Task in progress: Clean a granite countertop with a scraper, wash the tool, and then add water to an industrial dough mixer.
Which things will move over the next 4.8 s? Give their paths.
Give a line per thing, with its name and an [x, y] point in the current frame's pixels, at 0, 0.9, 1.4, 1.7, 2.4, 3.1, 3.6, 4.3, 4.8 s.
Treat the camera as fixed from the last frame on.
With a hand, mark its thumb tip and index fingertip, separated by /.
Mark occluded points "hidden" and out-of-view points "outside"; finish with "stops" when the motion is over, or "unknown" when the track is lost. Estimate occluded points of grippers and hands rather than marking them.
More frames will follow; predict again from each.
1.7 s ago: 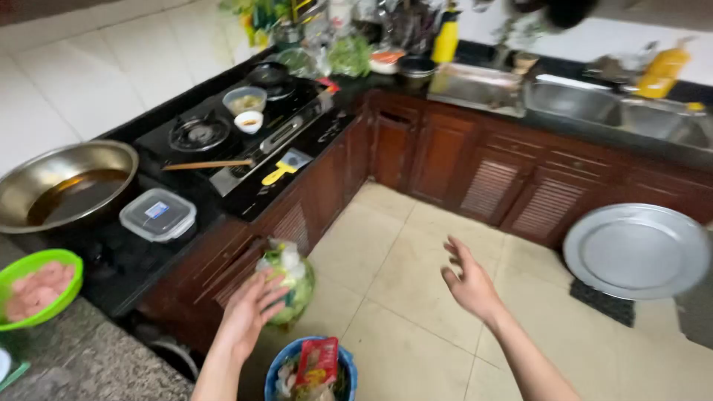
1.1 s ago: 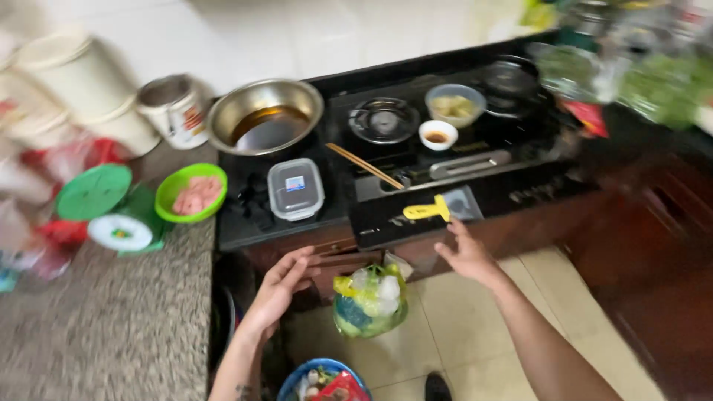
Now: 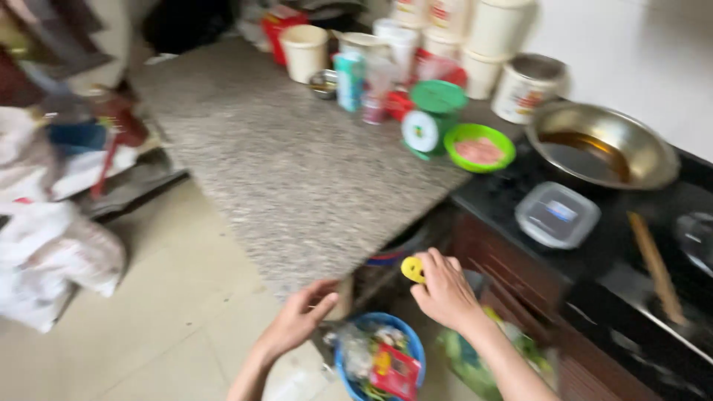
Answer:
yellow-handled metal scraper: [446, 281] outside outside [3, 107] [113, 87] [152, 111] [181, 113] [180, 81] [185, 102]
left hand: [332, 302]/[338, 285] outside outside [17, 108]/[19, 112] [114, 89]/[118, 90] [140, 109]/[149, 108] [169, 118]/[173, 119] [178, 87]/[181, 89] [177, 104]/[180, 106]
right hand: [420, 285]/[418, 259] outside [47, 123]/[56, 112] [123, 99]/[138, 98] [166, 83]/[183, 86] [152, 93]/[167, 98] [166, 106]/[179, 112] [180, 127]/[189, 132] [181, 133]/[189, 137]

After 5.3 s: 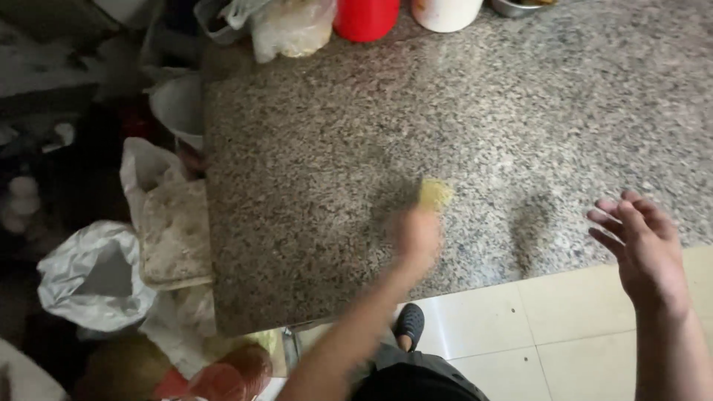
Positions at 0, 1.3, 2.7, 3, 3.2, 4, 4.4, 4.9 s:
yellow-handled metal scraper: [435, 195] [362, 162] [218, 110] [475, 137] [597, 273] [319, 70] [628, 306] [345, 70]
left hand: [432, 211]/[438, 227] [369, 172]/[371, 164] [235, 115]/[233, 118] [467, 163]/[461, 174] [568, 271]/[581, 270] [327, 84]/[330, 81] [601, 305]/[592, 309] [356, 75]/[350, 76]
right hand: [628, 207]/[626, 198] [673, 242]/[669, 234] [645, 235]/[639, 228] [684, 256]/[674, 245] [708, 274]/[697, 263] [686, 277]/[682, 267] outside outside

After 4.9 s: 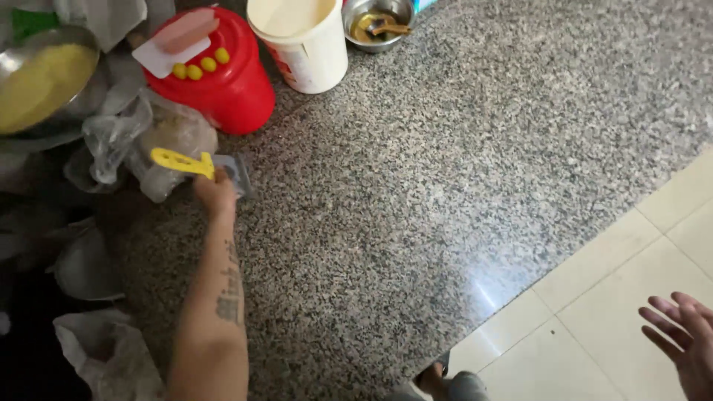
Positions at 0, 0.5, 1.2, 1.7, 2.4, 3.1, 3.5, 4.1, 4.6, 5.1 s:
yellow-handled metal scraper: [206, 168] [547, 262] [573, 236] [150, 214] [464, 193] [424, 147] [497, 173] [545, 184] [284, 131] [656, 261]
left hand: [219, 169]/[216, 170] [538, 281]/[529, 296] [558, 258]/[553, 274] [170, 211]/[163, 212] [475, 209]/[472, 191] [433, 169]/[435, 184] [510, 195]/[512, 185] [532, 208]/[524, 215] [304, 134]/[295, 128] [641, 275]/[633, 275]
right hand: [690, 306]/[678, 298] [705, 284]/[684, 273] [708, 226]/[681, 220] [673, 227]/[658, 224] [704, 229]/[689, 222] [707, 249]/[692, 242] outside outside outside outside

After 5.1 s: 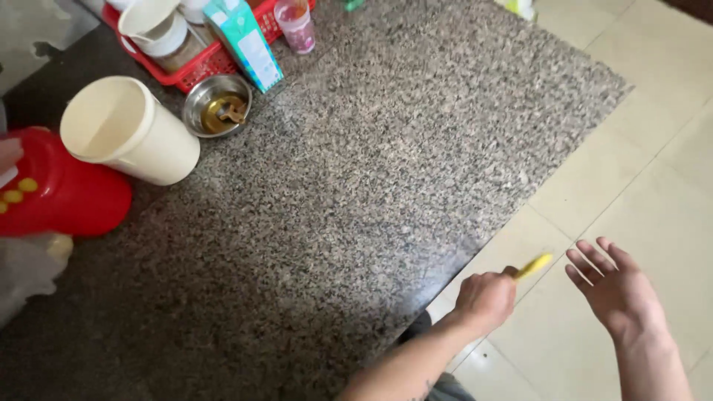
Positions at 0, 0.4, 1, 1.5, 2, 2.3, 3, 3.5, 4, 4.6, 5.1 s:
yellow-handled metal scraper: [521, 272] [166, 212] [541, 266] [190, 180] [502, 228] [182, 209] [494, 204] [177, 200] [518, 198] [188, 250] [173, 275]
wooden basting brush: [233, 114] [233, 114] [233, 114] [233, 114] [233, 114] [233, 114] [233, 114] [233, 114] [233, 114] [233, 114] [191, 118]
left hand: [511, 287]/[507, 287] [192, 203]/[184, 197] [523, 287]/[520, 292] [210, 186]/[204, 181] [500, 254]/[492, 263] [198, 196]/[191, 199] [500, 228]/[499, 227] [178, 201]/[177, 191] [525, 220]/[517, 229] [197, 237]/[201, 237] [181, 263]/[192, 262]
right hand: [614, 247]/[603, 243] [604, 251]/[592, 247] [629, 240]/[615, 235] [586, 224]/[576, 220] [612, 210]/[602, 205] [612, 212]/[604, 209] [633, 198]/[620, 195] [586, 177]/[576, 175] [663, 147]/[652, 144] [318, 107]/[312, 114] [231, 124]/[228, 124]

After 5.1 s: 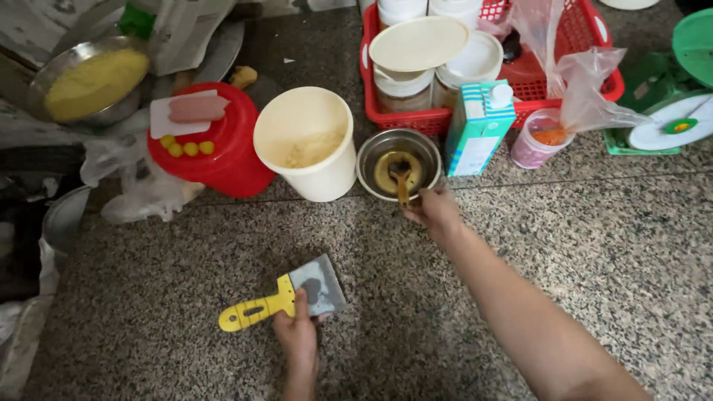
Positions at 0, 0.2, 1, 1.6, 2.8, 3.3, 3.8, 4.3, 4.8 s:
yellow-handled metal scraper: [286, 296] [292, 294] [597, 360] [349, 211] [540, 253] [574, 287] [618, 295] [528, 240] [703, 384]
wooden basting brush: [402, 186] [380, 184] [396, 205] stops
left hand: [299, 294]/[306, 293] [305, 293]/[311, 295] [576, 380]/[566, 383] [359, 219]/[353, 221] [540, 285]/[538, 286] [573, 305]/[584, 302] [614, 326]/[606, 331] [535, 259]/[535, 245] outside
right hand: [422, 194]/[418, 189] [383, 205]/[380, 196] outside outside outside outside outside outside outside

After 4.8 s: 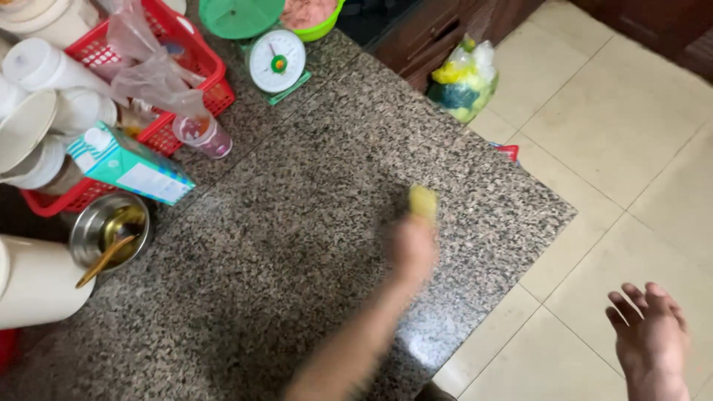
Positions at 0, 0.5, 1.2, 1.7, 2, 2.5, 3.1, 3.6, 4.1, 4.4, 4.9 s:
yellow-handled metal scraper: [422, 205] [215, 184] [468, 221] [268, 158] [566, 266] [221, 156] [443, 182] [386, 130] [381, 116] [314, 95] [502, 157]
left hand: [425, 223]/[428, 233] [232, 192]/[220, 188] [479, 235]/[481, 231] [288, 166]/[286, 160] [554, 278]/[552, 282] [236, 160]/[236, 166] [454, 200]/[451, 196] [403, 145]/[398, 151] [402, 124]/[394, 124] [325, 111]/[326, 103] [508, 175]/[507, 178]
right hand: [657, 293]/[653, 290] [611, 287]/[611, 284] [605, 297]/[607, 296] [405, 318]/[409, 275] [396, 329]/[390, 292] [405, 309]/[409, 263] [420, 289]/[427, 247] [427, 287]/[432, 242] [428, 283]/[435, 241] stops

